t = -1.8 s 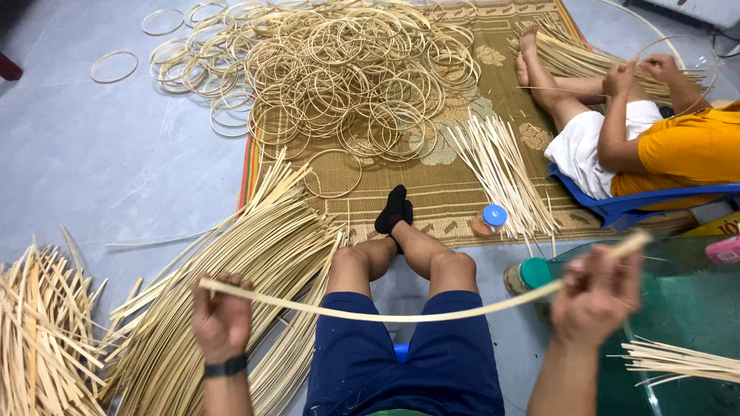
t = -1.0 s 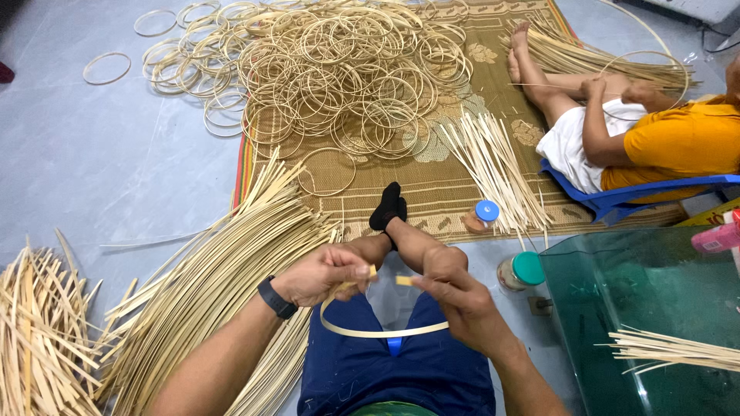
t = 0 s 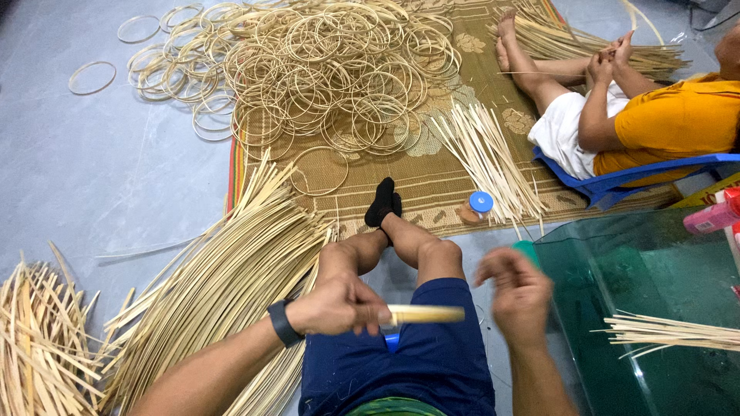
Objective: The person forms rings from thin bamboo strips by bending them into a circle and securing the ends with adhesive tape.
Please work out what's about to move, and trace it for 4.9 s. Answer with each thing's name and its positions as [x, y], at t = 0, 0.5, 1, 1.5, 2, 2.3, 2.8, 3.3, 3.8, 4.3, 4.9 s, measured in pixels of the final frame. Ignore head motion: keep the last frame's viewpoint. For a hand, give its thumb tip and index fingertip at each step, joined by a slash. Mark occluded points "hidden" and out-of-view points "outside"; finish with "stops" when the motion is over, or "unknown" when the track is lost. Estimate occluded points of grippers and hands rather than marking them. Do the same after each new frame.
flat bamboo strip for a ring: [425, 313] [445, 244] [442, 237] [417, 202] [426, 190] [446, 199] [488, 225] [488, 199] [451, 218] [461, 198] [457, 247]
thin pale binding strip: hidden hidden hidden hidden hidden hidden hidden outside [578, 320] [526, 300] [514, 283]
left hand: [386, 313]/[387, 318] [411, 301]/[417, 307] [410, 309]/[413, 310] [384, 253]/[396, 260] [393, 239]/[401, 247] [402, 243]/[409, 251] [423, 264]/[427, 274] [411, 253]/[413, 269] [408, 260]/[417, 266] [418, 259]/[424, 259] [414, 281]/[423, 282]
right hand: [491, 258]/[482, 261] [435, 277]/[430, 285] [430, 284]/[429, 293] [446, 271]/[441, 278] [475, 281]/[469, 289] [467, 285]/[466, 295] [552, 314]/[552, 313] [646, 349]/[645, 340] [475, 306]/[479, 297] [432, 267]/[435, 265] [422, 257]/[427, 244]

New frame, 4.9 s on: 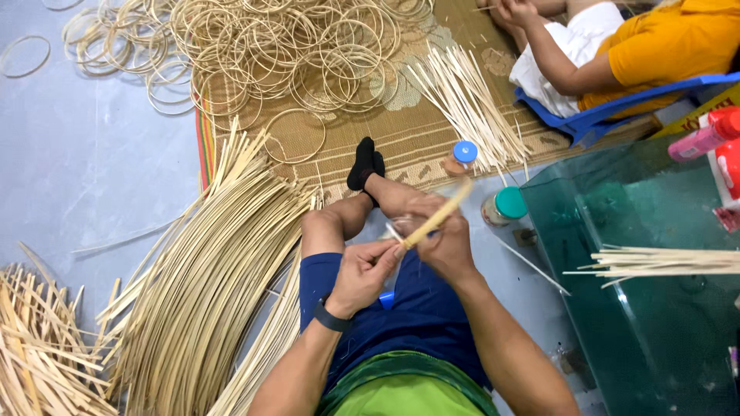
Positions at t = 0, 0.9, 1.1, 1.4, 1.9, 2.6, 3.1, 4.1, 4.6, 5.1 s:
flat bamboo strip for a ring: [443, 210] [426, 190] [397, 187] [404, 197] [460, 261] [428, 209] [404, 190] [436, 211] [419, 170] [473, 190]
thin pale binding strip: [503, 244] [435, 209] [395, 214] [336, 166] [413, 198] [398, 225] [360, 223] [375, 183] [421, 317] [435, 234]
left hand: [400, 250]/[410, 249] [400, 254]/[396, 260] [399, 256]/[396, 258] [374, 238]/[384, 237] [412, 288]/[412, 295] [379, 263]/[393, 263] [378, 273]/[386, 261] [389, 282]/[396, 290] [368, 251]/[368, 226] [388, 227]/[386, 213]
right hand: [406, 224]/[411, 211] [404, 246]/[406, 255] [398, 252]/[408, 241] [407, 276]/[407, 279] [395, 217]/[394, 233] [411, 243]/[394, 247] [388, 269]/[375, 257] [370, 269]/[384, 262] [401, 267]/[393, 259] [402, 211]/[373, 211]

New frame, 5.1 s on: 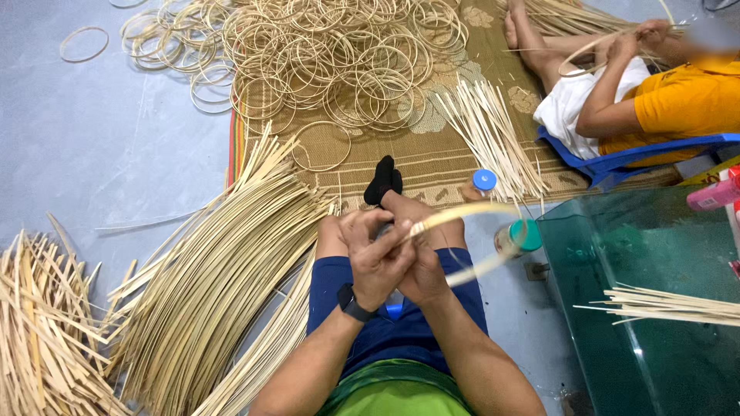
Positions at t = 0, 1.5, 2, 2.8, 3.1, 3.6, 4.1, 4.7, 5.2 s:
flat bamboo strip for a ring: [491, 214] [451, 340] [455, 248] [514, 275] [536, 325] [448, 372] [451, 372] [451, 371] [441, 355]
thin pale binding strip: [451, 254] [244, 245] [408, 319] [426, 313] [455, 232] [433, 311] [405, 290] [423, 264] [511, 239]
left hand: [407, 241]/[408, 227] [387, 242]/[380, 245] [383, 253]/[385, 243] [405, 260]/[400, 259] [439, 270]/[432, 276] [404, 255]/[404, 266] [411, 237]/[420, 276] [401, 230]/[402, 278] [386, 245]/[382, 270]
right hand: [421, 229]/[393, 226] [443, 255]/[447, 243] [393, 250]/[388, 262] [435, 226]/[434, 230] [467, 179]/[470, 180] [467, 320]/[470, 310] [413, 281]/[431, 261] [415, 269]/[428, 266] [454, 237]/[472, 249]

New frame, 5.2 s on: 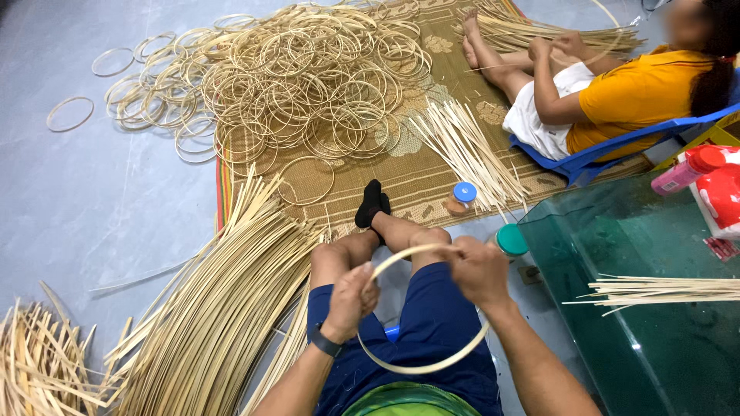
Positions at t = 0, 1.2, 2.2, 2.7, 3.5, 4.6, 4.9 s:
flat bamboo strip for a ring: [434, 367] [428, 381] [427, 387] [423, 390] [425, 379] [422, 361] [418, 280]
thin pale binding strip: [486, 245] hidden [465, 263] [457, 246] [459, 239] [461, 219] [469, 200]
left hand: [369, 265]/[368, 290] [349, 283]/[359, 305] [349, 285]/[357, 304] [343, 273]/[352, 290] [347, 248]/[352, 273] [350, 228]/[350, 251] [318, 200]/[343, 209]
right hand: [432, 249]/[451, 259] [459, 258]/[466, 285] [462, 264]/[458, 280] [476, 262]/[456, 279] [486, 252]/[484, 280] [486, 232]/[493, 267] [504, 190]/[483, 209]

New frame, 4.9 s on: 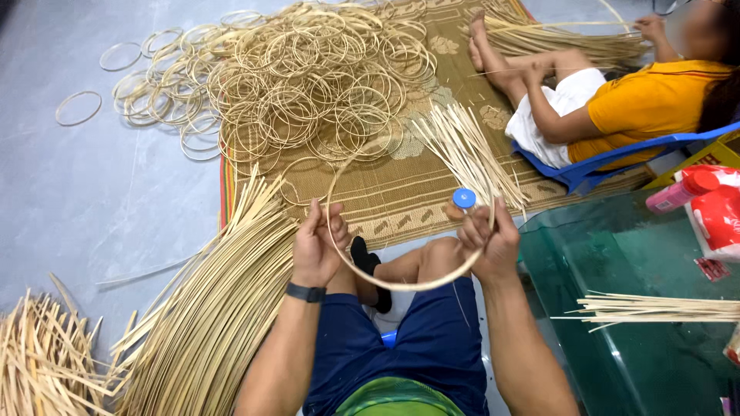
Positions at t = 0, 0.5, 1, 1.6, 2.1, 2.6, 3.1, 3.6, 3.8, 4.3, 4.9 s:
flat bamboo strip for a ring: [413, 288] [400, 307] [357, 360] hidden hidden hidden hidden hidden hidden hidden hidden
thin pale binding strip: [468, 208] [425, 162] [387, 232] [418, 280] [507, 310] hidden hidden hidden hidden [367, 319] [394, 315]
flat bamboo strip for a ring: hidden hidden hidden hidden hidden [255, 318] [327, 326] [413, 340] [378, 354] [359, 342] [364, 335]
left hand: [315, 203]/[340, 213] [307, 209]/[319, 228] [263, 271]/[279, 275] [270, 340]/[263, 341] [253, 344]/[229, 333] [239, 315]/[237, 312] [291, 344]/[293, 341] [208, 313]/[208, 309] [285, 270]/[290, 271] [366, 276]/[364, 288] [367, 300]/[372, 304]
right hand: [504, 199]/[482, 218] [448, 173]/[430, 193] [378, 239]/[380, 244] [426, 285]/[437, 278] [513, 314]/[510, 306] [458, 289]/[457, 291] [486, 256]/[484, 250] [567, 259]/[588, 239] [434, 273]/[427, 261] [393, 293]/[357, 289] [390, 302]/[391, 284]

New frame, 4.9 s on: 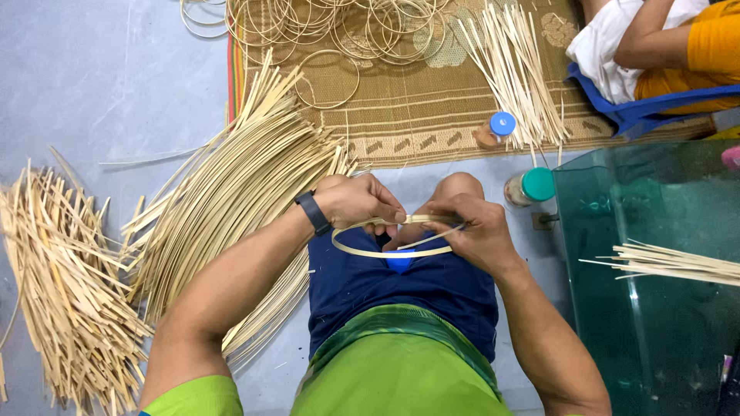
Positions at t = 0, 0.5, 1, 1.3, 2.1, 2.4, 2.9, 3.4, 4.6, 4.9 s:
thin pale binding strip: [430, 238] [433, 235] [454, 259] [468, 274] [415, 190] [413, 179] [499, 261] [397, 222] [474, 255] hidden
flat bamboo strip for a ring: [393, 254] [397, 269] [435, 111] [445, 100] [467, 180] [419, 141] [476, 247] [416, 145] [491, 254] [420, 210]
left hand: [399, 218]/[403, 223] [404, 220]/[399, 232] [378, 163]/[388, 176] [390, 178]/[400, 177] [415, 210]/[425, 211] [413, 208]/[417, 208] [430, 259]/[436, 263] [401, 230]/[398, 238] [425, 269]/[430, 274] [396, 239]/[401, 239]
right hand: [427, 224]/[431, 205] [424, 222]/[430, 205] [464, 199]/[457, 198] [442, 193]/[442, 188] [411, 175]/[416, 174] [424, 207]/[434, 194] [441, 197]/[437, 208] [408, 239]/[407, 230] [423, 220]/[416, 224] [402, 242]/[400, 236]

